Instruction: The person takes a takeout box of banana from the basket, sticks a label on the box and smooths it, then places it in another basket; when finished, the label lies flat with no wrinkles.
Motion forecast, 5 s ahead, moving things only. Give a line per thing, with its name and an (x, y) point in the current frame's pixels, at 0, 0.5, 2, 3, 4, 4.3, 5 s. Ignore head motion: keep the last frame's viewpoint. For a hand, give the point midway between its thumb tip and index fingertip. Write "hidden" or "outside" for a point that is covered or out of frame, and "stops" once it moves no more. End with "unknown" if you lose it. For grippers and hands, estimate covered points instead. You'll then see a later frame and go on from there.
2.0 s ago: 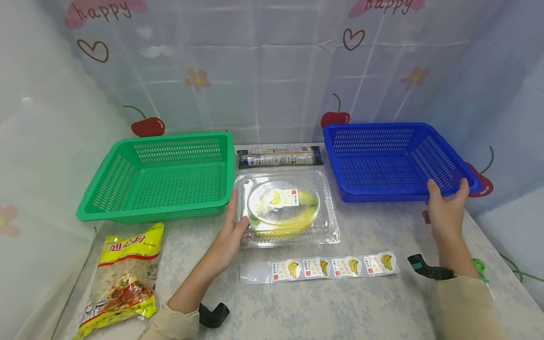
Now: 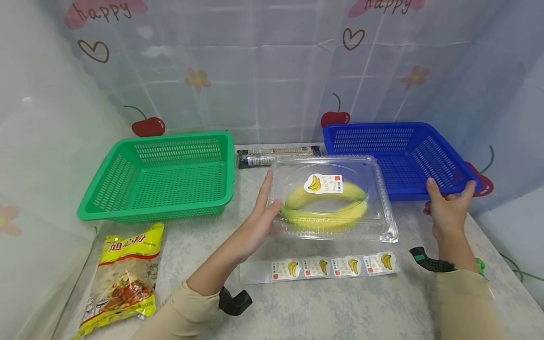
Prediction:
clear plastic takeout box of bananas: (330, 197) (357, 165) (392, 151) (387, 159) (388, 165) stops
left hand: (278, 183) (305, 152) (359, 134) (366, 138) (370, 151) (374, 160) (373, 159)

